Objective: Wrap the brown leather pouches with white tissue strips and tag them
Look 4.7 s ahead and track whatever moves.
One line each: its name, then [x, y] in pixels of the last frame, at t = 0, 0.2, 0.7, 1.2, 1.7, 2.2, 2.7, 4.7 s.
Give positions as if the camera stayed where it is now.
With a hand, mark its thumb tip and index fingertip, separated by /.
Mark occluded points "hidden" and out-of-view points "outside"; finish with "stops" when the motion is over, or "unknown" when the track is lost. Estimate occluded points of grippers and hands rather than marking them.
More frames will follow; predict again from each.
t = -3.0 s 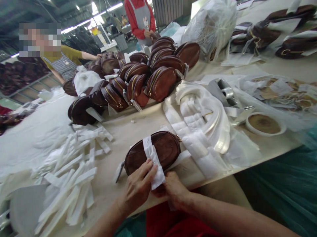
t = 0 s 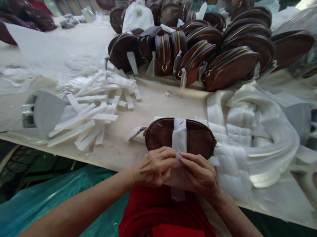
white tissue strip: [179, 155] [180, 150] [180, 158] [179, 159] [180, 154] [178, 138] [178, 134] [178, 138]
left hand: [173, 168]/[180, 165] [181, 163]/[180, 158] [178, 160]/[180, 160] [179, 162]/[181, 159] [176, 161]/[181, 158] [175, 165]/[173, 166] [179, 161]/[183, 154] [177, 162]/[183, 155]
right hand: [185, 166]/[179, 159] [184, 164]/[178, 161] [193, 197]/[182, 188] [188, 199]/[177, 196] [196, 186]/[184, 185] [181, 142]/[179, 146] [181, 139]/[181, 142] [227, 180]/[225, 186]

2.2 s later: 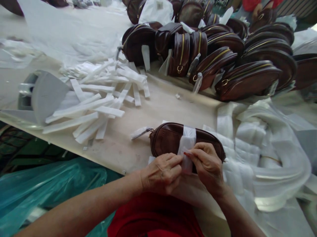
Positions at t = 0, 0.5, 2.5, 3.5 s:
left hand: [181, 176]/[178, 176] [186, 172]/[191, 165] [184, 172]/[190, 166] [182, 173]/[189, 166]
right hand: [190, 152]/[187, 156] [191, 148]/[190, 152] [242, 206]/[237, 210] [192, 137]/[202, 134]

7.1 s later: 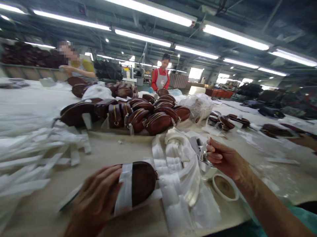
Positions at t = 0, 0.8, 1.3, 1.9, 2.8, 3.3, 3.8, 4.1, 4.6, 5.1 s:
brown leather pouch: [126, 186] [114, 189] [114, 189] [114, 189] [120, 190] [120, 191] [123, 192] [126, 190] [125, 190] [122, 192]
wide white foam strip: [151, 196] [115, 218] [115, 218] [99, 222] [83, 227] [82, 227] [88, 226] [92, 223] [88, 225] [82, 228]
white tissue strip: [125, 188] [116, 185] [116, 185] [116, 185] [129, 189] [129, 191] [131, 189] [134, 188] [133, 189] [130, 190]
brown tag with string: [206, 153] [135, 194] [110, 191] [79, 225] [87, 184] [84, 186] [87, 190] [90, 186] [88, 187] [77, 196]
left hand: [119, 186]/[126, 174] [134, 188]/[132, 194] [96, 190]/[96, 197] [93, 220]/[100, 221] [85, 192]/[90, 185] [82, 195]/[86, 184] [82, 197]/[86, 196] [88, 191]/[95, 188] [90, 191]/[91, 186] [71, 206]/[73, 196]
right hand: [209, 141]/[213, 147] [142, 194]/[139, 164] [126, 190]/[122, 184] [89, 228]/[70, 214] [83, 176]/[88, 179] [81, 181]/[88, 184] [87, 185]/[90, 190] [88, 184]/[90, 189] [84, 185]/[89, 189] [82, 187]/[85, 189]

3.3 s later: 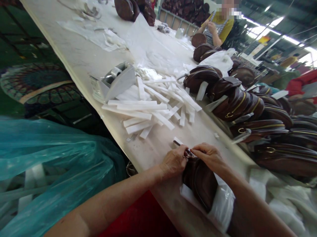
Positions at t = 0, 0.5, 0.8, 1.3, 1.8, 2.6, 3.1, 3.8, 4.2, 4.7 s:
brown leather pouch: [214, 194] [215, 197] [216, 197] [218, 199] [218, 200] [215, 201] [217, 202] [224, 200] [225, 200] [231, 212]
wide white foam strip: [193, 199] [194, 201] [195, 201] [194, 202] [194, 202] [194, 202] [195, 203] [196, 199] [196, 198] [199, 204]
brown tag with string: [189, 153] [187, 157] [189, 156] [189, 157] [183, 156] [178, 152] [181, 153] [189, 150] [189, 148] [195, 152]
left hand: [184, 158]/[189, 153] [184, 160]/[184, 160] [187, 158]/[190, 160] [188, 160]/[190, 157] [177, 159]/[182, 155] [173, 157]/[180, 154] [181, 153]/[184, 150] [183, 148]/[183, 145] [190, 152]/[191, 138] [199, 155]/[202, 147]
right hand: [192, 150]/[190, 154] [191, 155]/[187, 158] [191, 155]/[187, 157] [191, 155]/[188, 159] [190, 155]/[187, 156] [186, 154]/[181, 156] [186, 152]/[188, 158] [201, 154]/[196, 156] [202, 151]/[199, 153] [199, 149]/[194, 152]

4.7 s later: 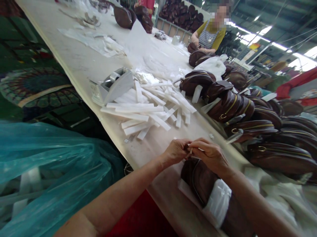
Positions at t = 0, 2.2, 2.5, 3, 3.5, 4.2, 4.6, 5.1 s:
brown leather pouch: [281, 159] outside outside outside outside outside outside [274, 217]
left hand: [193, 154]/[197, 146] [303, 160]/[308, 153] outside outside [236, 201]/[233, 193] [238, 200]/[242, 189] [247, 212]/[246, 191] unknown
right hand: [193, 148]/[189, 151] outside outside outside/[264, 199] [260, 223]/[250, 213] [252, 216]/[249, 206] [264, 205]/[244, 196] [192, 119]/[188, 116]

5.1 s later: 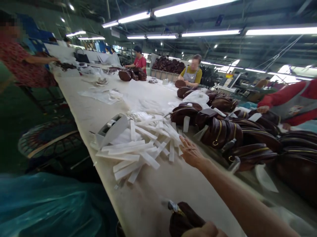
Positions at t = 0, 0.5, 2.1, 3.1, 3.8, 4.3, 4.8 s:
brown leather pouch: outside outside outside [220, 216] [215, 233] [213, 234] [206, 233]
narrow white foam strip: hidden hidden outside [235, 182] hidden hidden hidden

